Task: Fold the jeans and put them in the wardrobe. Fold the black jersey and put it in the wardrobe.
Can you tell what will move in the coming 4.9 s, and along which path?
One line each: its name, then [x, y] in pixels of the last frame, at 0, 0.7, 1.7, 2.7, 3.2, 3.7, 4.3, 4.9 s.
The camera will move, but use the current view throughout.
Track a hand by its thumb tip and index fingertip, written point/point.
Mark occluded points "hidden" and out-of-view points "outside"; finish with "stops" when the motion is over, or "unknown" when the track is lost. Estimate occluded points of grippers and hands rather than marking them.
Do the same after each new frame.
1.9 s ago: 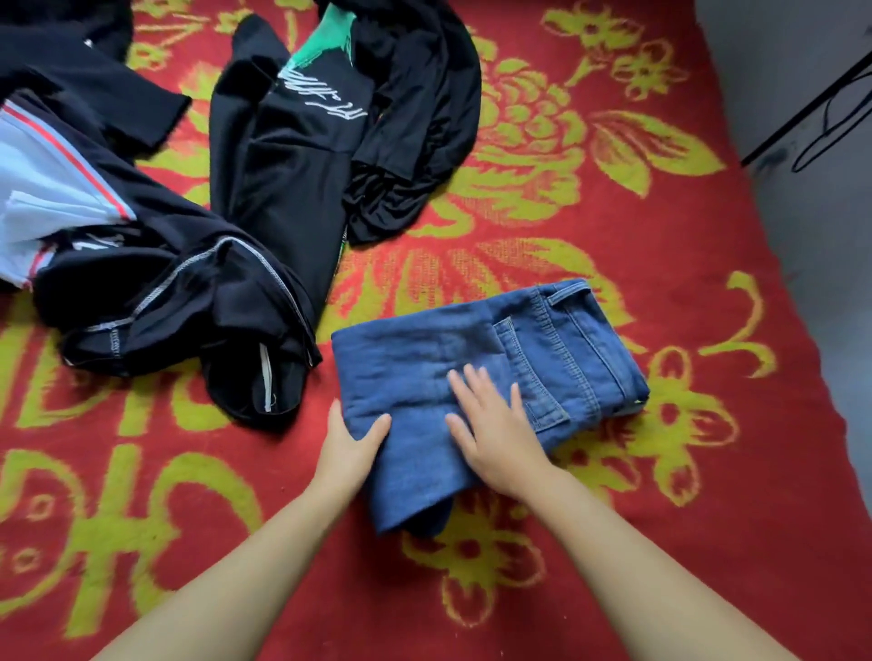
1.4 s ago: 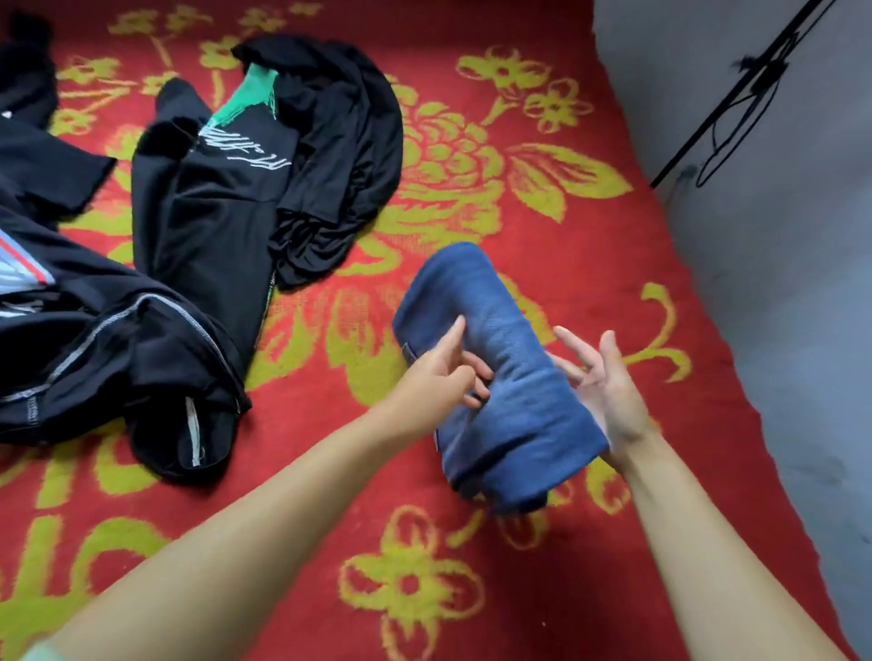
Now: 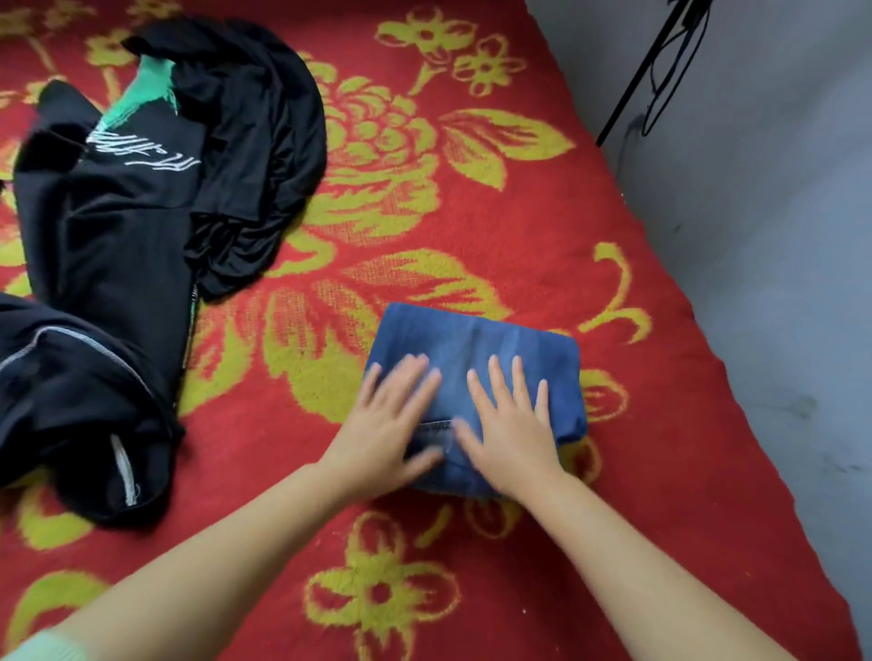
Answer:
blue jeans: [470, 395] [469, 383] hidden hidden hidden outside outside hidden
left hand: [439, 449]/[431, 370] [387, 460]/[414, 406] unknown
right hand: [454, 419]/[474, 373] [493, 443]/[460, 376] unknown

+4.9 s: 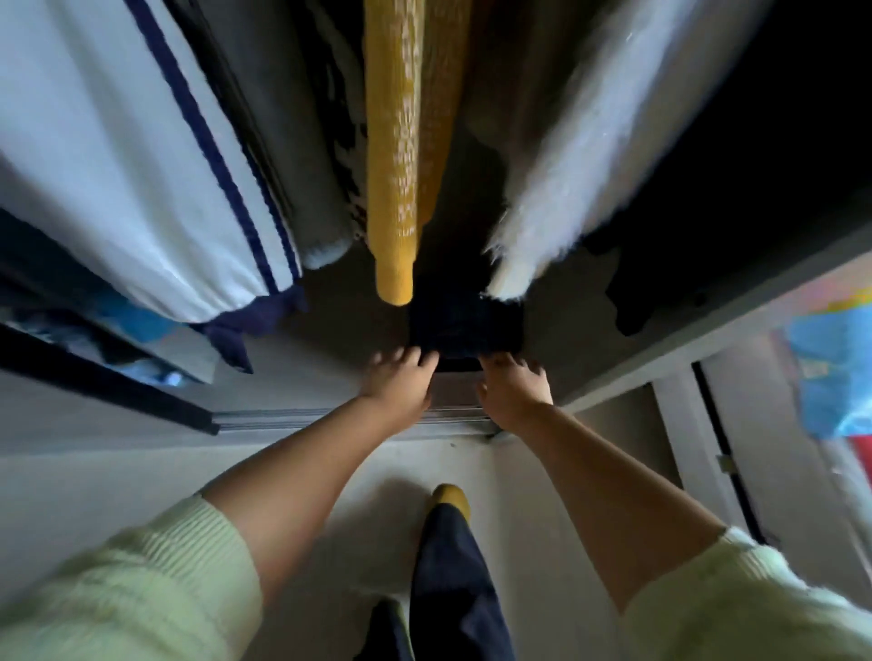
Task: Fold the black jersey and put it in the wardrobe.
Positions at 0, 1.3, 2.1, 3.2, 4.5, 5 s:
left hand: [432, 386]/[434, 345] outside outside outside outside outside
right hand: [479, 381]/[479, 349] outside outside outside outside outside

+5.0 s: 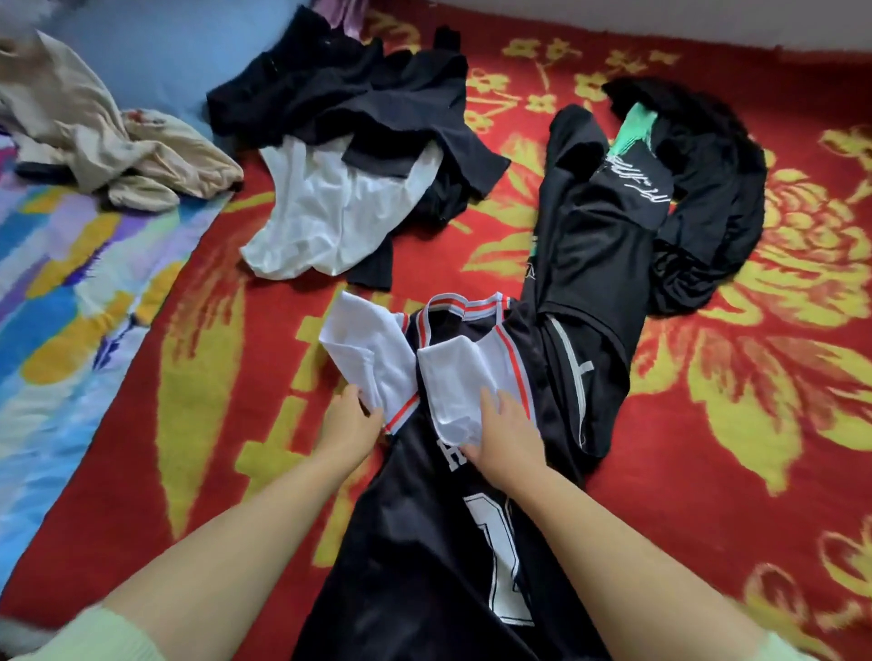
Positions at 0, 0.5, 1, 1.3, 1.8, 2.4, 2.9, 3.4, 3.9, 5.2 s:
black jersey with white sleeves: [463, 504] [508, 467] [513, 455] [514, 440] [506, 437] [491, 443] [501, 452] [500, 455] [488, 476] [489, 572]
left hand: [377, 405]/[369, 397] [420, 342]/[431, 311] [437, 289]/[424, 281] [430, 284]/[409, 250] [332, 331]/[337, 333] [364, 377]/[360, 321] [352, 325]/[366, 293] [384, 326]/[383, 285] [366, 447]/[393, 393] outside
right hand: [465, 436]/[485, 384] [710, 393]/[722, 393] [576, 321]/[578, 305] [571, 307]/[579, 274] [366, 406]/[382, 356] [352, 332]/[362, 334] [444, 370]/[469, 367] [481, 391]/[471, 390] [496, 460]/[486, 458] outside

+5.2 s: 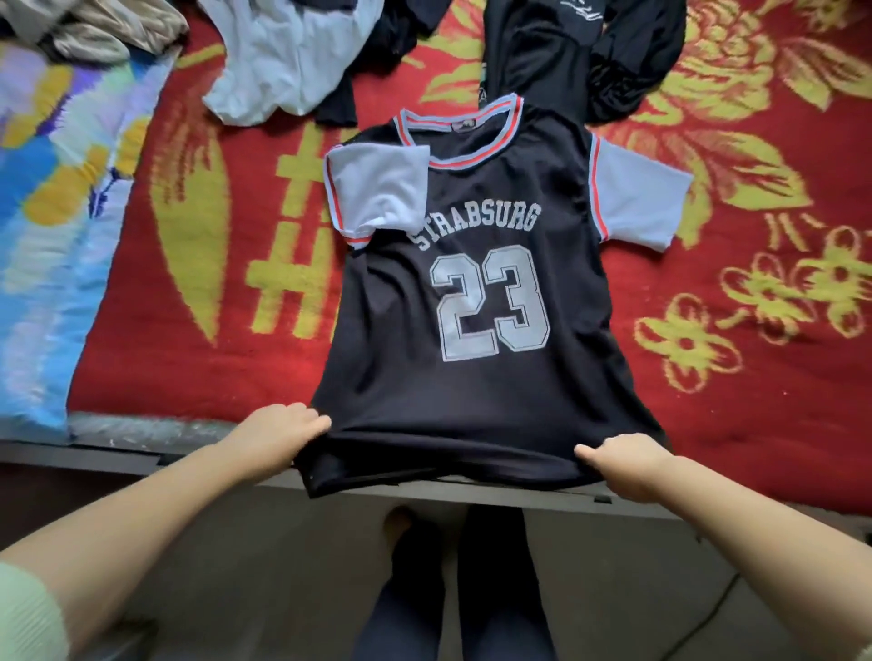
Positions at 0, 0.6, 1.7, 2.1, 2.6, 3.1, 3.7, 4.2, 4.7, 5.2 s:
black jersey with white sleeves: [477, 300] [481, 313] [476, 282] [511, 234] [481, 289] [476, 284] [465, 193] [464, 279] [462, 287] [470, 187]
left hand: [276, 474]/[309, 442] [328, 456]/[342, 450] [651, 242]/[645, 231] [601, 222]/[611, 206] [395, 173]/[398, 162] [380, 187]/[371, 138] [354, 63]/[354, 50] [352, 266]/[379, 242] [380, 201]/[388, 158] [360, 101]/[354, 87]
right hand: [611, 474]/[587, 450] [575, 459]/[544, 445] [667, 185]/[673, 185] [592, 91]/[592, 91] [569, 147]/[582, 127] [536, 165]/[541, 113] [546, 33]/[554, 26] [578, 270]/[531, 225] [523, 196]/[510, 152] [580, 93]/[580, 91]

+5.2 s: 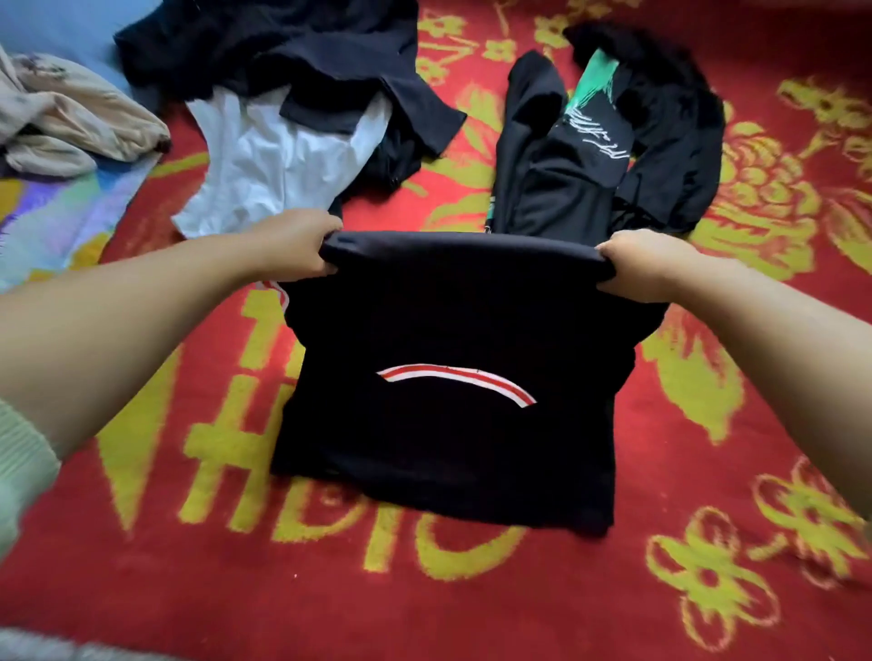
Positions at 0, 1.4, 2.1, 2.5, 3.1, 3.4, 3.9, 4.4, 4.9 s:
black jersey with white sleeves: [456, 375] [444, 420] [440, 415] [346, 323] [389, 448] [392, 451] [400, 437] stops
left hand: [334, 266]/[326, 254] [342, 386]/[322, 353] [404, 431]/[429, 425] [245, 317]/[279, 303] [338, 518]/[348, 525] [339, 484]/[299, 476] [329, 402]/[334, 395] [326, 368]/[344, 383] [384, 405]/[371, 367]
right hand: [597, 279]/[598, 271] [523, 378]/[531, 344] [441, 356]/[450, 356] [389, 233]/[380, 242] [468, 489]/[490, 491] [453, 443]/[475, 433] [457, 368]/[451, 378] [393, 347]/[398, 356] [390, 387]/[381, 350]

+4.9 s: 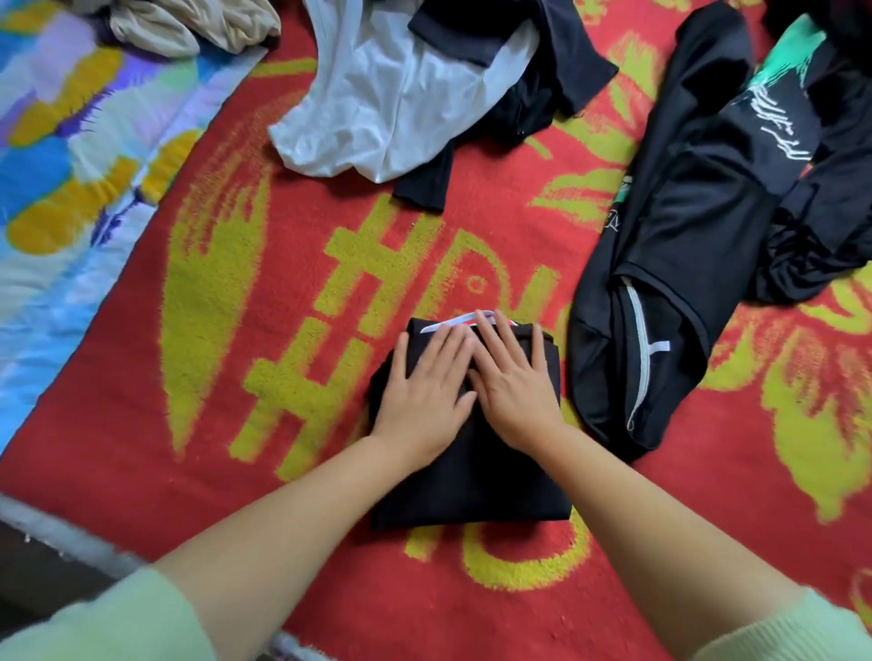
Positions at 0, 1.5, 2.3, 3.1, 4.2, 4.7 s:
black jersey with white sleeves: [470, 429] [376, 463] hidden hidden outside outside
left hand: [463, 390]/[454, 345] [293, 448]/[350, 362] unknown
right hand: [472, 372]/[469, 328] [451, 458]/[387, 366] unknown

